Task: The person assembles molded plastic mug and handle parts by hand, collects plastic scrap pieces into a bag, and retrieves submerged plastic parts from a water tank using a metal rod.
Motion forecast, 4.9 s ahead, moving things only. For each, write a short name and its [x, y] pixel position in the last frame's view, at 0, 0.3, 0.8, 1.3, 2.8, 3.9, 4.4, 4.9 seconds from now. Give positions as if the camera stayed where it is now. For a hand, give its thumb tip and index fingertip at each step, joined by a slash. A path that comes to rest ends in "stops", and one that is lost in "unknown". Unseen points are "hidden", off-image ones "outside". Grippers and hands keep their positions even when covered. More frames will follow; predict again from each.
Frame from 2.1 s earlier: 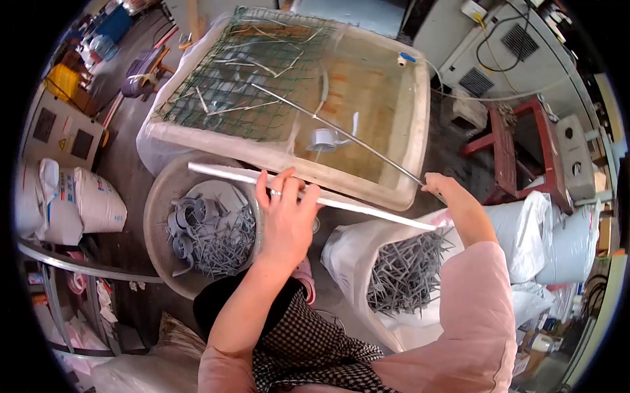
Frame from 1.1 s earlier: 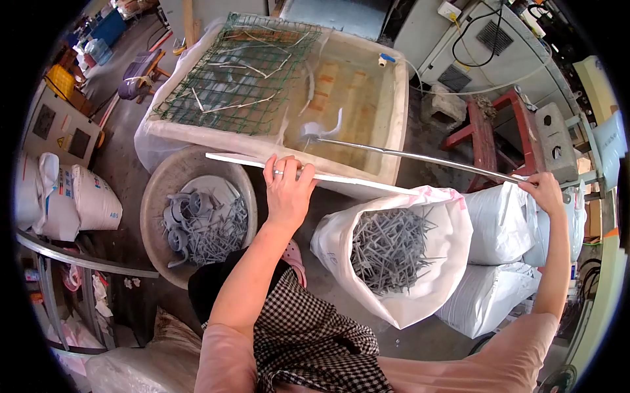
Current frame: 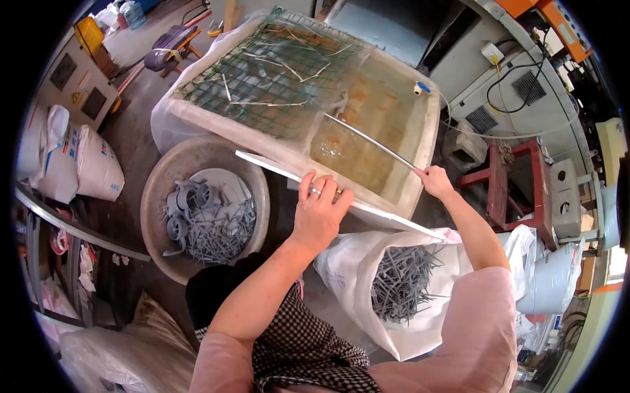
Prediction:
long metal rod: [371, 141] [392, 152] [379, 138] [344, 123] [368, 166] [346, 152] [362, 163] [345, 156]
left hand: [344, 205]/[345, 197] [340, 205]/[341, 196] [347, 206]/[345, 200] [347, 199]/[345, 194] [332, 201]/[335, 199] [344, 201]/[342, 198] stops
right hand: [417, 172]/[426, 181] [453, 193]/[460, 206] [428, 175]/[435, 186] [385, 145]/[394, 155] [433, 191]/[444, 204] [386, 170]/[397, 182] [415, 187]/[425, 200] [387, 169]/[400, 180]

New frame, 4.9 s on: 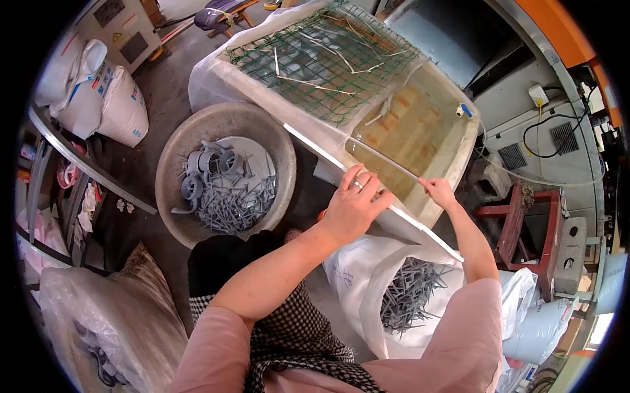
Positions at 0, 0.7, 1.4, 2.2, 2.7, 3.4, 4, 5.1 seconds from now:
long metal rod: [382, 157] [388, 149] [378, 129] [381, 136] [390, 144] [397, 161] [378, 146] [373, 139]
right hand: [420, 180]/[429, 195] [446, 195]/[452, 208] [413, 158]/[421, 173] [431, 178]/[437, 192] [451, 194]/[457, 206] [451, 199]/[457, 207] [416, 174]/[423, 185] [411, 169]/[417, 178]

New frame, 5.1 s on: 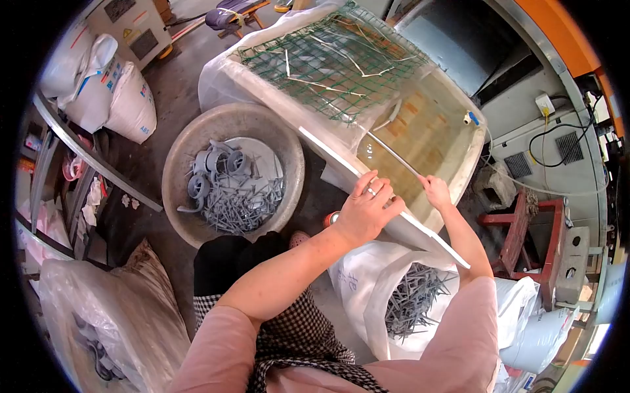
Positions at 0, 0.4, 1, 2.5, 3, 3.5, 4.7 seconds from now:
long metal rod: [382, 144] [373, 129] [429, 170] [465, 180] [455, 187] [480, 184] [490, 221]
gray plastic mug part with handle: hidden hidden hidden hidden hidden [448, 137] [433, 164]
left hand: [388, 208]/[393, 203] [386, 202]/[390, 198] [390, 210]/[396, 198] [285, 206]/[279, 175] [277, 191]/[265, 170] [270, 190]/[258, 171] [274, 191]/[264, 175]
right hand: [418, 176]/[424, 185] [406, 158]/[413, 168] [481, 214]/[487, 222] [512, 248]/[513, 257] [496, 252]/[496, 254] [506, 251]/[506, 256] [539, 268]/[541, 270]

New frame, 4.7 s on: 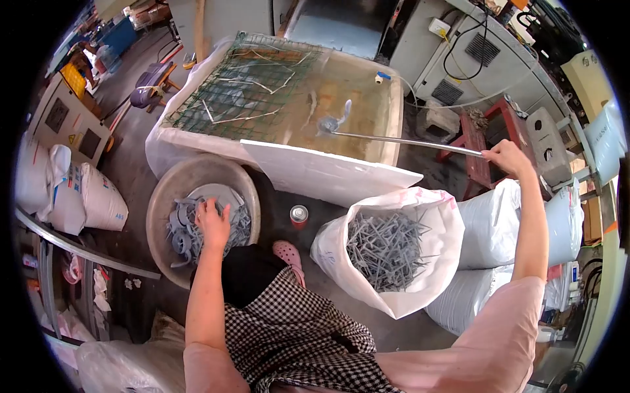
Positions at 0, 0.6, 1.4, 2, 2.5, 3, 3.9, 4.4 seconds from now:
long metal rod: [413, 142] [398, 157] [337, 146] [348, 158] [332, 146] [332, 142] [383, 145] [375, 129]
gray plastic mug part with handle: [329, 125] [308, 130] hidden hidden hidden hidden hidden hidden
left hand: [226, 208]/[214, 199] [229, 206]/[217, 198] [232, 199]/[220, 192] [229, 201]/[221, 197] [230, 196]/[222, 193] [231, 195]/[223, 192] [235, 197]/[229, 197] [209, 207]/[203, 207]
right hand: [486, 154]/[492, 156] [462, 174]/[468, 176] [383, 146]/[389, 153] [410, 162]/[413, 170] [370, 147]/[376, 152] [366, 140]/[372, 145] [456, 159]/[460, 159] [466, 169]/[469, 174]

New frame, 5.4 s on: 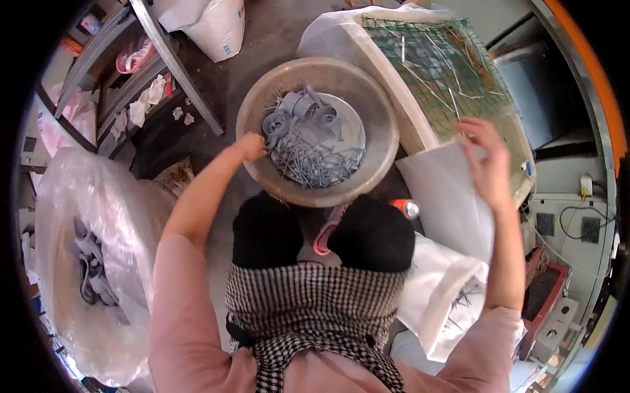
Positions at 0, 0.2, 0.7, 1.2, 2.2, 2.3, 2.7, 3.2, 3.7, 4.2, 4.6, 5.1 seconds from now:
gray plastic mug part with handle: [276, 125] [275, 125] [299, 120] [327, 122] [327, 148] [329, 149] [330, 138] [341, 116] [529, 123] [473, 174] [450, 170] [436, 152]
left hand: [264, 157]/[260, 150] [278, 151]/[277, 144] [283, 129]/[285, 128] [288, 125]/[299, 139] [305, 143]/[292, 148] [309, 149]/[295, 153] [295, 141]/[291, 148] [299, 123]/[289, 122] [448, 108]/[450, 89] [411, 120]/[412, 122] [402, 110]/[405, 114] [403, 106]/[407, 109]
right hand: [465, 142]/[462, 127] [361, 126]/[342, 108] [325, 136]/[325, 132] [342, 111]/[329, 111] [327, 148]/[329, 139] [330, 148]/[333, 138] [342, 140]/[342, 124] [361, 119]/[364, 93] [554, 144]/[557, 142] [484, 175]/[485, 181] [452, 172]/[452, 177] [431, 148]/[430, 146]

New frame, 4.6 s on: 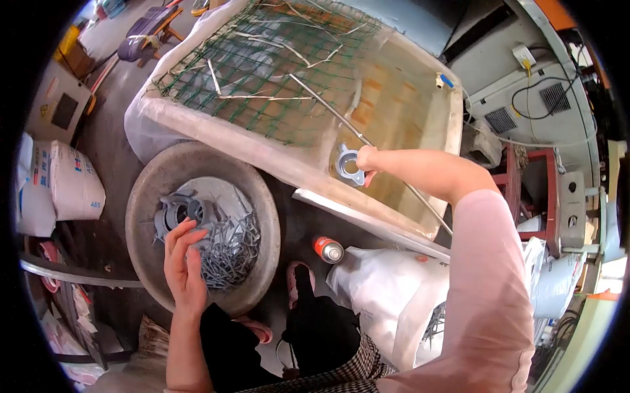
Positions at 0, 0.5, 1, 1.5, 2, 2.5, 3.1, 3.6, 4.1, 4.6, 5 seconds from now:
gray plastic mug part with handle: [351, 165] [320, 160] hidden hidden hidden hidden hidden hidden hidden hidden hidden
gray plastic mug part with handle: [181, 223] [181, 223] [181, 223] [181, 223] [190, 229] [183, 248] [192, 265] [199, 266] [199, 270] [197, 270] [172, 267]
gray plastic mug part with handle: [189, 209] [189, 209] [189, 209] [189, 209] [189, 209] [189, 209] [189, 209] [189, 209] [189, 209] [186, 209] [196, 198]
left hand: [192, 247]/[203, 235] [188, 242]/[199, 228] [179, 263]/[177, 254] [149, 297]/[148, 295] [185, 272]/[178, 264] [184, 266]/[182, 264] [185, 274]/[183, 278] [192, 279]/[190, 279] [193, 282]/[190, 281] [194, 282]/[192, 282] [178, 278]/[185, 287]
right hand: [355, 167]/[359, 174] [310, 165]/[310, 160] [338, 135]/[340, 132] [202, 214]/[194, 203] [194, 217]/[197, 212] [196, 222]/[192, 227] [204, 256]/[197, 243] [208, 258]/[203, 247] [212, 257]/[208, 249] [184, 227]/[181, 207] [188, 207]/[184, 194]

